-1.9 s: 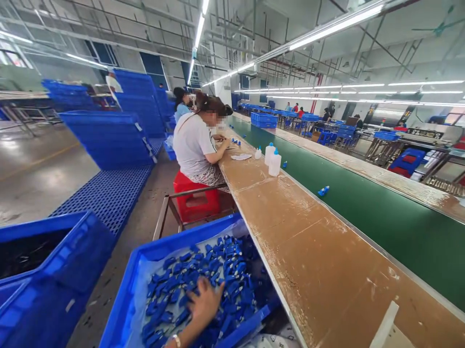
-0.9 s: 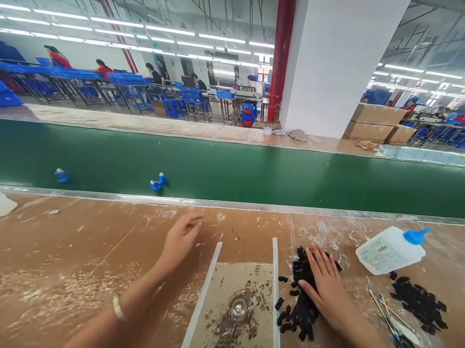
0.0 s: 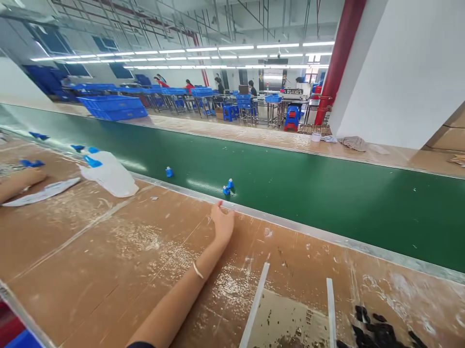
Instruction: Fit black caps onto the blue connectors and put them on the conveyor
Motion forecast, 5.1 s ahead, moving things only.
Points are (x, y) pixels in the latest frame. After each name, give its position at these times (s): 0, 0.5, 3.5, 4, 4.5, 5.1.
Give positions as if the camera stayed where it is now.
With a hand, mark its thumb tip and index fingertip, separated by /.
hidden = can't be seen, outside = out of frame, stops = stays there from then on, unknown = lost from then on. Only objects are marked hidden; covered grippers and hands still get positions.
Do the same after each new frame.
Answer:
blue connector: (227, 192) (235, 183) (233, 280) stops
blue connector: (230, 186) (237, 182) (243, 284) stops
blue connector: (169, 172) (169, 172) (169, 172) (169, 172) (216, 180) (244, 239)
left hand: (233, 209)/(225, 201) (242, 183)/(240, 184) unknown

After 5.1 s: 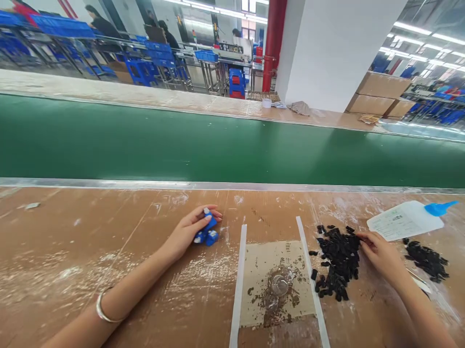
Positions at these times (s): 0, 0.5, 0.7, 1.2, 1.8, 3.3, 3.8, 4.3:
blue connector: (210, 220) (211, 235) (210, 236) (204, 230) (237, 319) (242, 326) (239, 325) (226, 335)
small black cap: hidden hidden hidden (371, 265) (303, 288) (260, 328) hidden hidden
left hand: (214, 216)/(216, 210) (215, 231)/(219, 222) (215, 231)/(219, 223) (208, 227)/(211, 217) (242, 319)/(255, 296) (244, 329)/(257, 296) (241, 329)/(251, 306) (235, 328)/(242, 321)
right hand: (361, 240)/(354, 235) (379, 262)/(364, 255) (381, 278)/(361, 263) (370, 268)/(366, 262) (310, 297)/(309, 271) (271, 335)/(270, 319) (266, 334)/(249, 327) (306, 320)/(299, 299)

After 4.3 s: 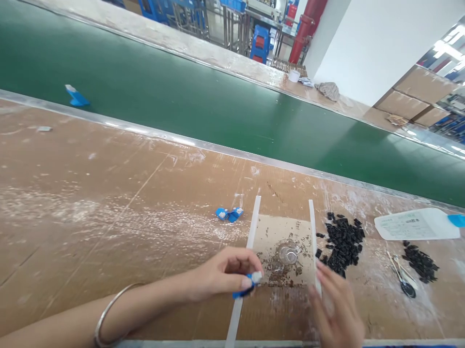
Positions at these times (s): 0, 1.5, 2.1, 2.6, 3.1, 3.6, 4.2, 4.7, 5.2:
blue connector: (247, 285) (243, 253) (252, 281) (255, 284) (255, 284) (253, 286) (256, 289) (155, 192) (107, 188)
blue connector: (77, 97) (77, 97) (77, 97) (77, 97) (77, 97) (77, 97) (77, 97) (77, 97) (186, 121)
small black cap: hidden (296, 257) (307, 265) (277, 290) (277, 286) (265, 287) (213, 254) (161, 222) (105, 186)
left hand: (253, 281)/(256, 277) (235, 259)/(248, 264) (248, 288)/(268, 288) (253, 284)/(261, 274) (258, 296)/(268, 289) (257, 297)/(267, 299) (257, 299)/(268, 298) (152, 196)/(145, 200) (194, 136)/(188, 126)
right hand: (311, 288)/(308, 270) (302, 264)/(297, 250) (313, 276)/(315, 265) (285, 298)/(287, 292) (283, 297)/(286, 290) (270, 293)/(265, 293) (273, 326)/(266, 291) (337, 253)/(333, 247) (332, 253)/(323, 247)

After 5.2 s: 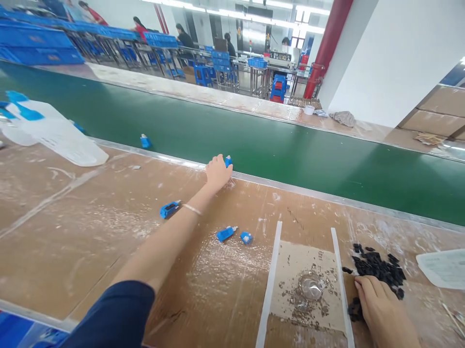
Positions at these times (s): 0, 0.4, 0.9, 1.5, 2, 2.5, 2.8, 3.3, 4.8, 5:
blue connector: (228, 161) (250, 179) (278, 236) (272, 232) (269, 232) (272, 235) (304, 302) (305, 311) (220, 201) (213, 201)
small black cap: hidden hidden hidden (336, 294) (326, 294) (338, 296) (354, 313) (331, 318) hidden hidden
left hand: (229, 168)/(224, 160) (248, 180)/(248, 181) (279, 237)/(278, 234) (275, 235)/(274, 230) (275, 236)/(274, 233) (280, 241)/(279, 237) (314, 315)/(319, 318) (315, 323)/(319, 330) (225, 204)/(221, 194) (241, 213)/(242, 207)
right hand: (365, 292)/(354, 285) (364, 299)/(343, 282) (360, 293)/(347, 287) (339, 303)/(332, 292) (330, 302)/(328, 280) (340, 304)/(341, 282) (359, 318)/(362, 293) (333, 328)/(340, 301) (368, 295)/(362, 294) (368, 295)/(360, 294)

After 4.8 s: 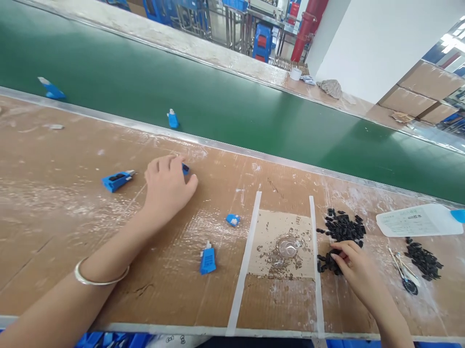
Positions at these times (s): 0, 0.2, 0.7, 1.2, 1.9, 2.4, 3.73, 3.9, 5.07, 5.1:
blue connector: (233, 220) (233, 220) (231, 221) (231, 218) (237, 224) (249, 270) (136, 208) (121, 199) stops
blue connector: (185, 169) (175, 169) stops
blue connector: (173, 119) (173, 119) (173, 119) (173, 119) (173, 119) (173, 119) (173, 119) (173, 119) (234, 221) (234, 222)
small black cap: hidden hidden hidden (304, 252) (301, 253) (278, 270) hidden hidden hidden hidden
small black cap: hidden hidden hidden hidden hidden hidden (321, 231) (319, 230) (300, 252) (299, 252)
left hand: (192, 173)/(186, 163) (212, 183)/(214, 177) (233, 223)/(237, 213) (236, 225)/(241, 221) (244, 232)/(248, 229) (259, 273)/(263, 252) (182, 182)/(185, 186) (217, 162)/(216, 157) (254, 230)/(259, 217) (253, 230)/(257, 218)
right hand: (335, 249)/(329, 249) (334, 249)/(327, 249) (333, 254)/(327, 252) (309, 261)/(303, 246) (306, 261)/(301, 242) (281, 277)/(279, 279) (320, 232)/(321, 229) (318, 231)/(317, 231) (302, 260)/(295, 243) (301, 260)/(295, 242)

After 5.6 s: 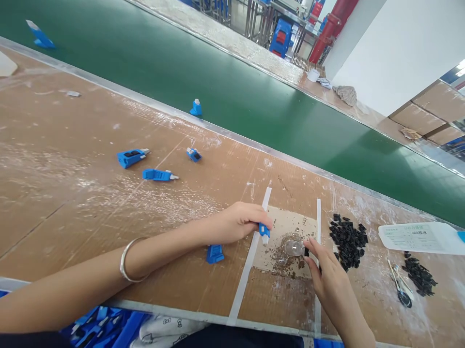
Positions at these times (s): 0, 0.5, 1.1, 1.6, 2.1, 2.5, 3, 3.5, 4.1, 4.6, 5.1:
blue connector: (264, 231) (279, 282) (276, 280) (266, 270) (152, 147) stops
blue connector: (196, 108) (196, 108) (196, 108) (196, 108) (196, 108) (245, 124) (264, 178) (258, 192) (252, 193) (282, 251) (266, 272)
small black cap: (307, 251) (306, 276) (288, 277) (239, 229) (191, 183) (155, 147) stops
small black cap: hidden hidden hidden hidden hidden hidden hidden (325, 253) (303, 251) (325, 271) (286, 270)
left hand: (258, 224)/(270, 235) (272, 262)/(299, 244) (270, 264)/(293, 245) (260, 259)/(282, 249) (211, 178)/(227, 171) (246, 131)/(241, 122) (257, 184)/(254, 182) (254, 200)/(252, 196) (255, 201)/(252, 198) (277, 253)/(283, 240) (277, 279)/(289, 240)
right hand: (309, 260)/(306, 241) (310, 284)/(320, 268) (292, 285)/(287, 281) (265, 305)/(267, 269) (340, 260)/(334, 253) (336, 257)/(326, 250) (332, 261)/(326, 260) (327, 260)/(322, 251) (306, 258)/(302, 244) (329, 280)/(333, 274) (292, 279)/(291, 272)

